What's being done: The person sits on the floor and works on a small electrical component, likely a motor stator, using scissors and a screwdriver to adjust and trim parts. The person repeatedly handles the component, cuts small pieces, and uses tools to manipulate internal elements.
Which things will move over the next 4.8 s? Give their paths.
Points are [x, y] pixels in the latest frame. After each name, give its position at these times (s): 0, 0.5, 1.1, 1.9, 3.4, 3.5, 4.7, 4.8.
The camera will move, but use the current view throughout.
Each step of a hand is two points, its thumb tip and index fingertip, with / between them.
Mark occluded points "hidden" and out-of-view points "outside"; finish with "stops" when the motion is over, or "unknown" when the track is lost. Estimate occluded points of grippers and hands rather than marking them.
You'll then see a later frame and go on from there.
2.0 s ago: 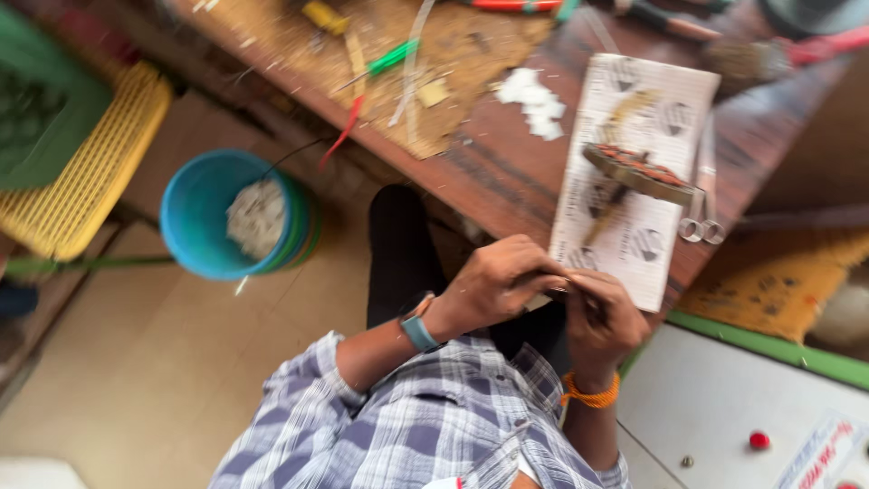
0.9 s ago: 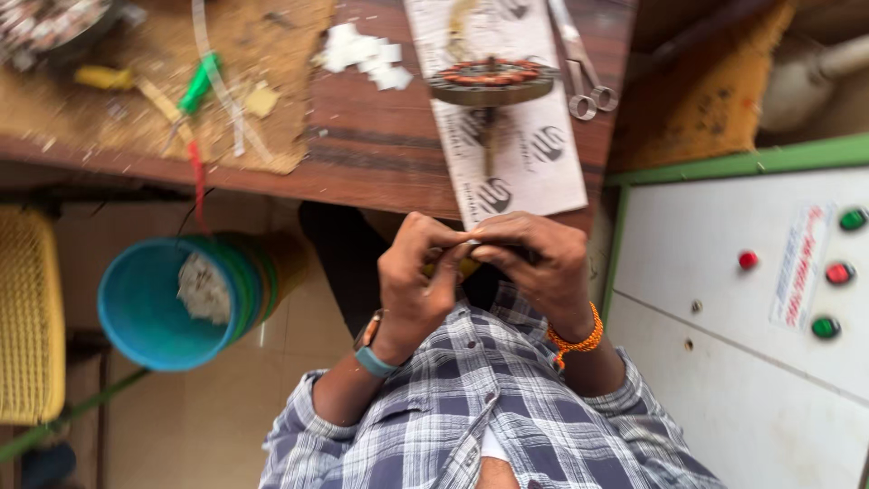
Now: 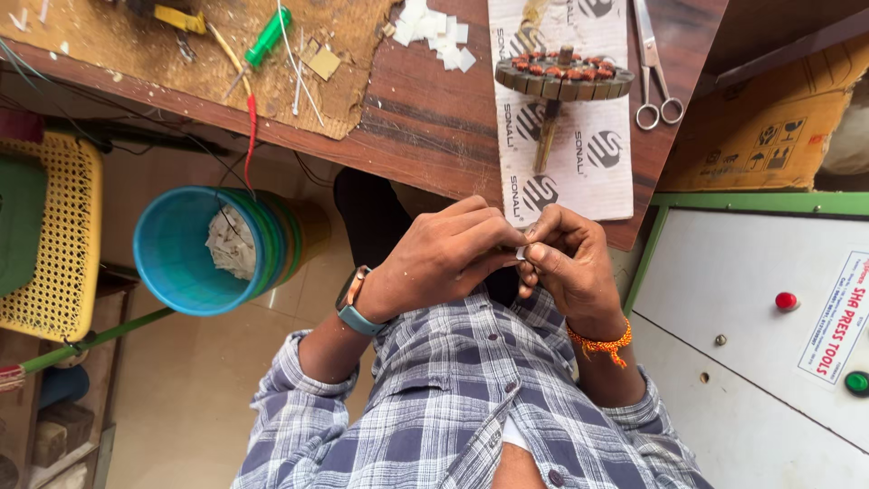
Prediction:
copper-wound stator with shaft: [562, 79] [562, 79] [581, 66] [569, 76] [567, 92] [564, 95] [581, 82] [578, 81]
small white insulation paper piece: [521, 253] [623, 193] [632, 78] [607, 82] [593, 99] [599, 98] stops
left hand: [512, 264]/[513, 241] [560, 203]/[598, 146] [583, 81]/outside [588, 91]/[590, 46] [572, 102]/[557, 89] [582, 112]/[560, 95] [580, 98]/[562, 84] [577, 97]/[559, 86]
right hand: [534, 246]/[532, 242] [630, 197]/[626, 198] [637, 77]/[651, 68] [615, 76]/[628, 71] [612, 100]/[609, 106] [612, 91]/[615, 92] [609, 91]/[612, 94] [609, 90]/[617, 88]

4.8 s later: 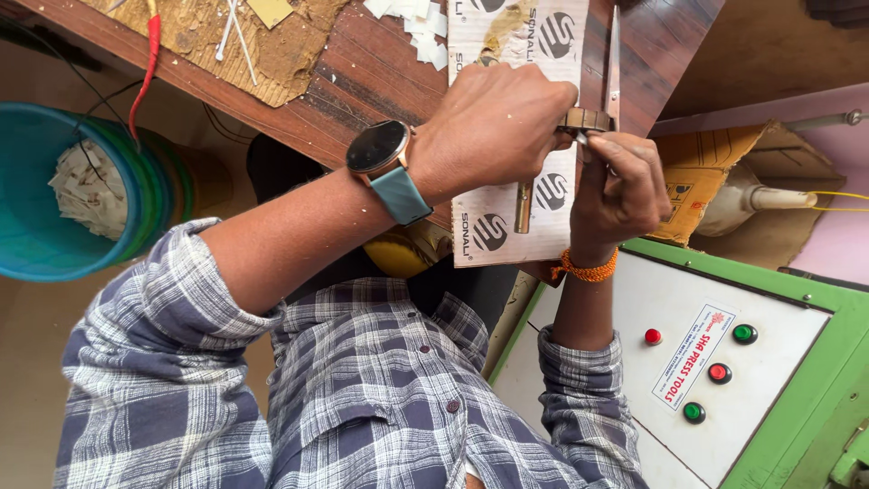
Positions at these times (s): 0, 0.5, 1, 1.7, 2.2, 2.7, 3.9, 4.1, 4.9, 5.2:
copper-wound stator with shaft: [570, 120] [576, 121] [581, 120] [576, 116] [532, 160] [528, 159] [521, 157] [523, 156] [521, 154] [526, 150]
left hand: [556, 133]/[542, 115] [561, 135]/[546, 110] [552, 134]/[543, 121] [549, 134]/[532, 116] [508, 190]/[530, 147] [518, 193]/[530, 135] [522, 189]/[525, 148] [525, 191]/[524, 146] [526, 187]/[523, 136] [529, 179]/[525, 139]
right hand: [590, 137]/[601, 138] [581, 138]/[588, 139] [571, 142]/[571, 134] [572, 139]/[564, 130] [506, 183]/[544, 135] [513, 184]/[549, 136] [512, 190]/[549, 148] [521, 172]/[552, 150] [525, 171]/[549, 148] [534, 161]/[556, 146]

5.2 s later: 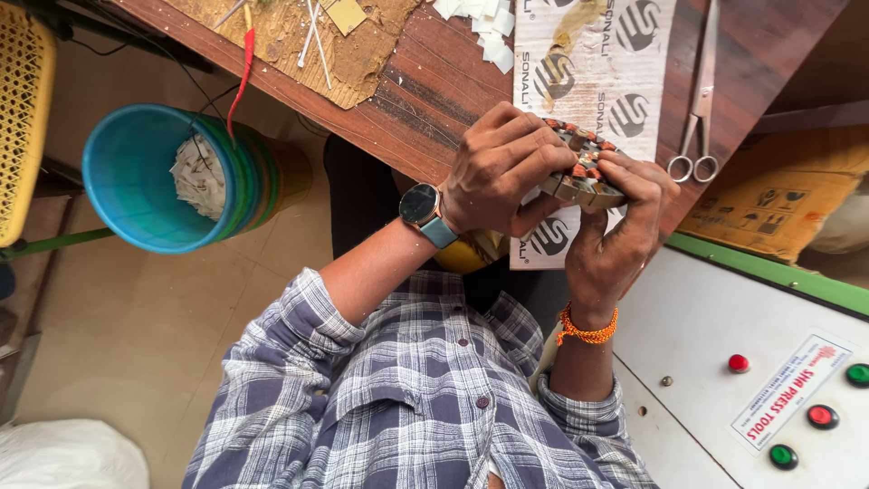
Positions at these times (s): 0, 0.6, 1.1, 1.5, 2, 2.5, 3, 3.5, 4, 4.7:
copper-wound stator with shaft: [574, 166] [559, 208] [581, 199] [610, 195] [591, 195] [591, 192] [543, 207] [534, 212] stops
steel scissors: [701, 105] [701, 105] [701, 105] [701, 105] [684, 122] [678, 131] [692, 216] [776, 283] [776, 292] [701, 312]
left hand: [574, 196]/[570, 157] [574, 206]/[571, 159] [570, 190]/[576, 153] [553, 178]/[592, 149] [556, 175]/[588, 148] [555, 174]/[588, 145] [579, 210]/[612, 151] [450, 17]/outside [417, 151]/[383, 86] [303, 158]/[306, 180]
right hand: [578, 179]/[603, 164] [658, 254]/[648, 240] [833, 240]/[815, 225] outside [655, 170]/[674, 152] [668, 177]/[693, 160] [671, 247]/[736, 205] [694, 269]/[719, 252] [716, 268]/[738, 259] [630, 310]/[649, 298]

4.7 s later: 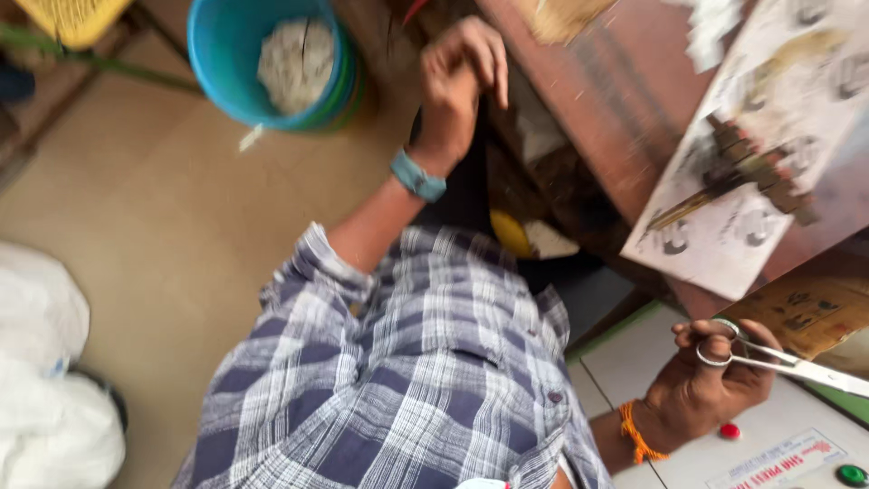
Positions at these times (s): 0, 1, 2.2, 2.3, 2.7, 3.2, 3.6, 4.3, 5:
steel scissors: [787, 364] outside [855, 451] [839, 434] [649, 248] [622, 211] [621, 214] [623, 227] [637, 233]
small white insulation paper piece: hidden hidden [585, 150] [605, 155] [644, 174] [628, 169] [629, 169] [634, 142] [652, 169]
left hand: [487, 60]/[481, 81] [693, 63]/[718, 9] [572, 145]/[588, 145] [601, 151]/[616, 147] [644, 175]/[653, 158] [630, 160]/[626, 155] [629, 160]/[627, 156] [634, 132]/[636, 128] [652, 163]/[655, 150]
right hand: [718, 338]/[735, 335] [783, 404]/[805, 401] [782, 398]/[811, 401] [765, 378]/[781, 378] [566, 283]/[576, 257] [566, 285]/[560, 246] [568, 288]/[560, 244] [571, 281]/[563, 263] [568, 293]/[568, 234]

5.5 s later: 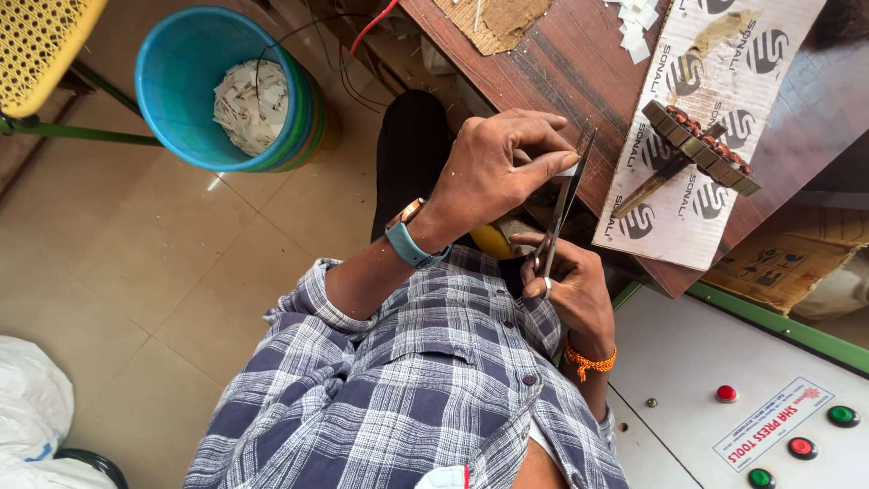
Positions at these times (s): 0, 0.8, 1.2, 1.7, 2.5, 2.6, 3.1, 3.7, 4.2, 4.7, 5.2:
steel scissors: [561, 211] [840, 244] [782, 109] [812, 128] stops
small white insulation paper piece: [568, 167] [520, 214] [531, 241] [577, 231] [568, 240] [566, 241] [566, 224] [603, 208] [601, 218] [572, 223] hidden
left hand: [570, 157]/[567, 147] [513, 213]/[522, 208] [524, 240]/[530, 235] [564, 239]/[566, 233] [565, 245]/[564, 243] [556, 239]/[556, 239] [555, 225]/[553, 221] [593, 222]/[604, 202] [591, 224]/[607, 209] [567, 223]/[568, 213] [584, 232]/[582, 234]
right hand: [521, 288]/[516, 241] [760, 273]/[797, 249] [793, 164]/[791, 144] [568, 240]/[579, 222] [569, 253]/[572, 248] [568, 249]/[574, 242] [567, 229]/[578, 217] [600, 211]/[601, 203] [601, 218]/[612, 206] [572, 226]/[582, 219] [584, 238]/[598, 234]

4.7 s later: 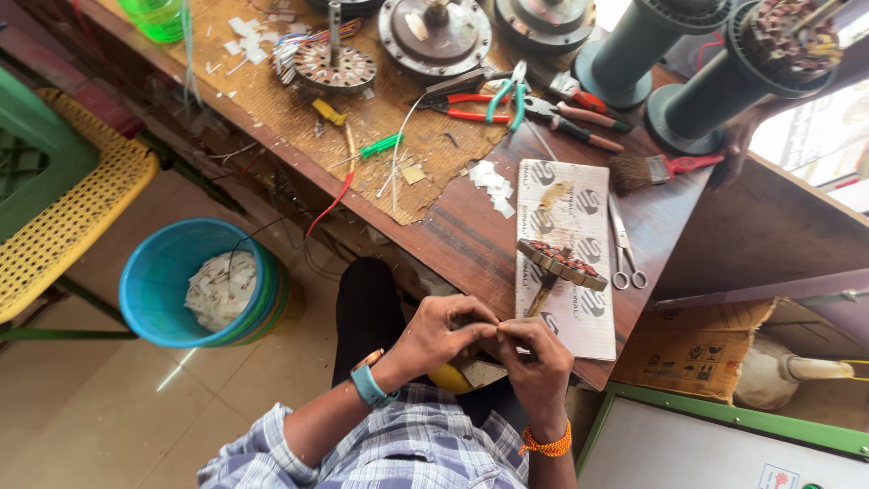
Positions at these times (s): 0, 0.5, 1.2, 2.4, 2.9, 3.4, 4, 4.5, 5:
copper-wound stator with shaft: [561, 265] [561, 265] [561, 265] [561, 265] [561, 265] [575, 275] [572, 270] [595, 274] [583, 258]
small white insulation paper piece: [498, 330] hidden hidden hidden hidden [614, 405] [697, 449] [607, 403] [577, 366]
left hand: [492, 329]/[492, 322] [505, 334]/[506, 337] [503, 324]/[502, 317] [487, 361]/[507, 344] [509, 357]/[510, 344] [555, 285]/[598, 250] [574, 283]/[580, 254] [580, 293]/[597, 267] [567, 265]/[594, 252]
right hand: [501, 333]/[505, 326] [510, 341]/[518, 335] [517, 325]/[513, 315] [519, 361]/[520, 359] [525, 357]/[521, 359] [622, 410]/[622, 401] [706, 429]/[698, 426] [599, 404]/[605, 401] [585, 366]/[586, 361]

